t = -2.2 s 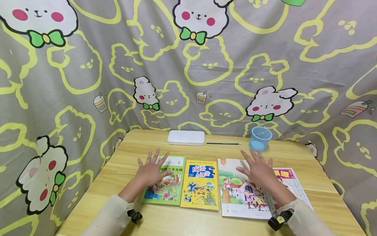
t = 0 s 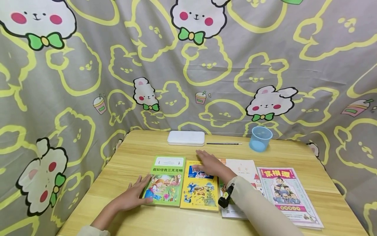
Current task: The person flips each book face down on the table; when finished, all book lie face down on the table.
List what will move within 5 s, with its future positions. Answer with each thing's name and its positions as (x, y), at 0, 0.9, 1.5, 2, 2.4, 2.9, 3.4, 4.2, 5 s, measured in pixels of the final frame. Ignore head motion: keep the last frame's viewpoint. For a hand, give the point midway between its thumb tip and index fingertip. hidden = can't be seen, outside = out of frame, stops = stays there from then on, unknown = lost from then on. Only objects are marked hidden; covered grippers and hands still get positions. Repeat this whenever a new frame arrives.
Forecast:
green book: (164, 180) (164, 180) (164, 180) (163, 180) (164, 179) (165, 178) (166, 176) (169, 174) (171, 175)
left hand: (151, 187) (150, 190) (150, 191) (150, 191) (149, 188) (149, 183) (152, 180) (159, 177) (162, 178)
right hand: (194, 158) (181, 161) (181, 162) (181, 162) (181, 162) (182, 162) (182, 162) (181, 161) (174, 153)

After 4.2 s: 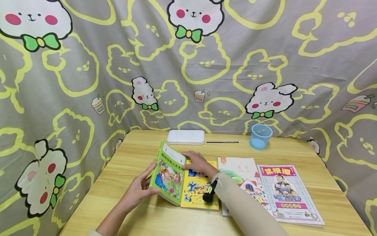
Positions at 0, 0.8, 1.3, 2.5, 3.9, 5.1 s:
green book: (168, 174) (170, 174) (173, 172) (162, 172) (164, 170) (159, 177)
left hand: (158, 177) (161, 178) (164, 178) (159, 177) (168, 183) (171, 192)
right hand: (181, 161) (174, 153) (169, 143) (162, 142) (173, 148) (176, 161)

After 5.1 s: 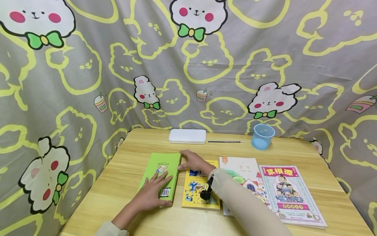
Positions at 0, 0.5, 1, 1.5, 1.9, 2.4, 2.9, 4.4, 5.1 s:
right hand: (178, 160) (179, 162) (179, 162) (180, 162) (182, 161) (190, 161) (200, 162) (211, 168) (212, 167)

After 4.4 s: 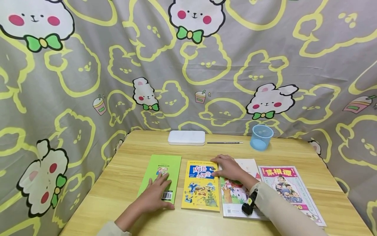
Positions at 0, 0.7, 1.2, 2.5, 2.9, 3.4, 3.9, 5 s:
yellow book: (201, 185) (201, 185) (201, 185) (202, 183) (203, 181) (204, 179) (204, 178) (198, 175)
left hand: (173, 196) (183, 200) (185, 200) (188, 191) (190, 186) (194, 183) (197, 182) (197, 180)

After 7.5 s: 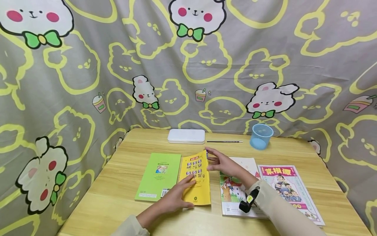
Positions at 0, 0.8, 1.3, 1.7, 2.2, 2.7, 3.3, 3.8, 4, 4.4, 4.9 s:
right hand: (206, 158) (211, 163) (212, 166) (212, 166) (212, 167) (212, 166) (223, 165) (239, 165) (246, 165) (252, 165) (252, 165)

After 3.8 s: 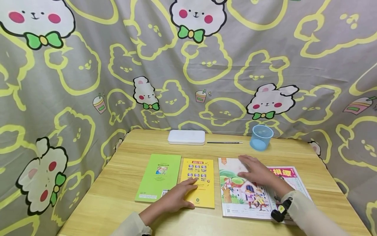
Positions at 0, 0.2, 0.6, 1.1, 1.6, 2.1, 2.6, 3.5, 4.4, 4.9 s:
right hand: (240, 166) (246, 166) (252, 166) stops

